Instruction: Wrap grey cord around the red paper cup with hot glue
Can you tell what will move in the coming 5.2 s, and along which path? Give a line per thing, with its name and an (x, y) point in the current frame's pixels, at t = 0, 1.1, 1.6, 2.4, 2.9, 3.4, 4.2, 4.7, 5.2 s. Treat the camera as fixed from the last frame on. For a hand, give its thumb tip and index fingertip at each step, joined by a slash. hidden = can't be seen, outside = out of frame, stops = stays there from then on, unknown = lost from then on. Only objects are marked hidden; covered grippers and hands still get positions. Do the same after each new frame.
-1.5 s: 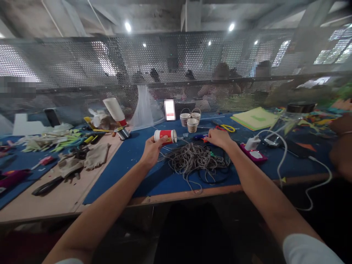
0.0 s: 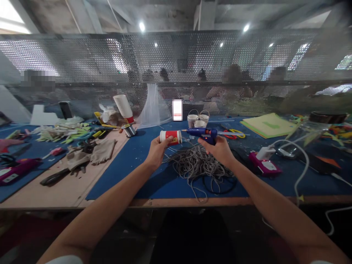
blue hot glue gun: (205, 134) (201, 138) (201, 138) (201, 139) (200, 139) (200, 140) (199, 141) (201, 136) (205, 133)
right hand: (199, 140)/(203, 145) (196, 145)/(199, 144) (197, 145)/(200, 145) (197, 145)/(199, 144) (197, 146)/(199, 145) (197, 147)/(198, 144) (197, 147)/(198, 145) (199, 144)/(202, 145) (204, 136)/(204, 141)

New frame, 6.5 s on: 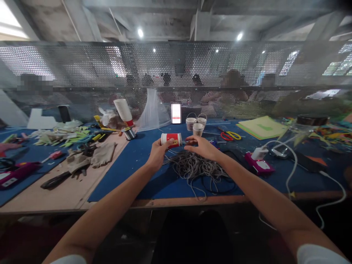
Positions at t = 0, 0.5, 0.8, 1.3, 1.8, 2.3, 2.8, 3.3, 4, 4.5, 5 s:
blue hot glue gun: (202, 139) (198, 141) hidden hidden hidden hidden hidden hidden hidden hidden (211, 146)
left hand: (175, 139)/(174, 138) (176, 140)/(176, 140) (178, 142)/(177, 141) (178, 142)/(178, 142) (179, 143)/(179, 143) (179, 143)/(179, 143) (180, 144)/(179, 144) (180, 144)/(179, 144) (180, 146)/(179, 145) (180, 145)/(180, 145) (175, 140)/(176, 141)
right hand: (185, 147)/(186, 140) (186, 140)/(186, 141) (186, 139)/(186, 139) (187, 138)/(187, 139) (187, 138)/(187, 139) (188, 137)/(188, 139) (188, 137)/(188, 139) (188, 137)/(189, 139) (190, 138)/(189, 139) (192, 135)/(190, 137) (213, 141)/(218, 143)

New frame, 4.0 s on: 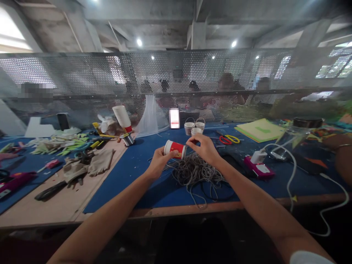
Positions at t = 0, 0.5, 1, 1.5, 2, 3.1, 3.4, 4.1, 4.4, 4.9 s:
red and white paper cup: (175, 149) (176, 148) (172, 148) (171, 147) (172, 146) (171, 142) (167, 141) stops
blue hot glue gun: hidden hidden (210, 150) (209, 146) (206, 130) (198, 133) (202, 134) (199, 141) stops
left hand: (178, 151)/(178, 151) (178, 151)/(178, 150) (173, 146)/(174, 146) (172, 145)/(172, 147) (173, 146)/(173, 146) (173, 146)/(173, 144) (170, 143)/(169, 142) stops
right hand: (188, 143)/(188, 144) (190, 140)/(188, 142) (212, 146)/(217, 147) (212, 149)/(217, 151) (210, 136)/(212, 136) (195, 142)/(194, 142) (196, 142)/(197, 143) (194, 147)/(195, 148) (194, 147)/(196, 150) (194, 147)/(198, 154)

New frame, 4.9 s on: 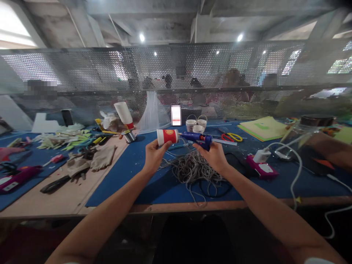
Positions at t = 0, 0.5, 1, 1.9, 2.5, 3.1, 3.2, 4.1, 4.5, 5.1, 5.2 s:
red and white paper cup: (168, 137) (168, 137) (168, 137) (167, 137) (166, 136) (166, 136) (166, 136) (171, 141) stops
blue hot glue gun: (200, 139) (200, 138) (199, 138) (199, 139) (198, 140) (197, 141) (197, 141) (199, 134) (201, 135) (209, 143) (210, 144)
right hand: (194, 144)/(199, 151) (195, 144)/(199, 151) (195, 144)/(200, 152) (195, 145)/(198, 151) (194, 147)/(197, 151) (194, 147)/(198, 151) (194, 147)/(198, 151) (200, 140)/(199, 143) (204, 136)/(203, 143) (213, 143)/(217, 147) (212, 144)/(216, 147)

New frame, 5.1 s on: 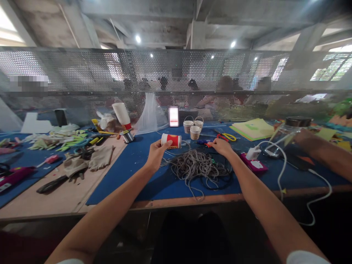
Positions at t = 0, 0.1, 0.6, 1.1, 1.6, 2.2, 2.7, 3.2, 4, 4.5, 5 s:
left hand: (172, 141)/(174, 140) (173, 141)/(174, 140) (172, 141)/(173, 140) (176, 144)/(176, 145) (178, 146)/(177, 148) (178, 147)/(177, 149) (178, 147)/(177, 148) (178, 147)/(177, 149) (177, 146)/(178, 145) stops
right hand: (209, 143)/(212, 146) (209, 144)/(212, 147) (187, 143)/(186, 141) (189, 140)/(187, 142) (189, 139)/(188, 140) (190, 139)/(189, 141) (190, 139)/(189, 141) (189, 140)/(189, 141) (192, 137)/(189, 139) (188, 144)/(187, 142) (188, 143)/(186, 141)

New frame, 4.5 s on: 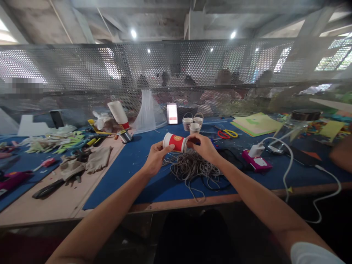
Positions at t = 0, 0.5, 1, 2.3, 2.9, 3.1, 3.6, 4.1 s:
red and white paper cup: (175, 143) (174, 145) (175, 146) (176, 147) (168, 139) (169, 138) (172, 142) (171, 143)
right hand: (188, 143)/(186, 141) (187, 142)/(185, 140) (189, 140)/(187, 141) (188, 141)/(188, 142) (193, 136)/(190, 140) (193, 136)/(190, 137) (196, 135)/(194, 136) (210, 144)/(214, 142)

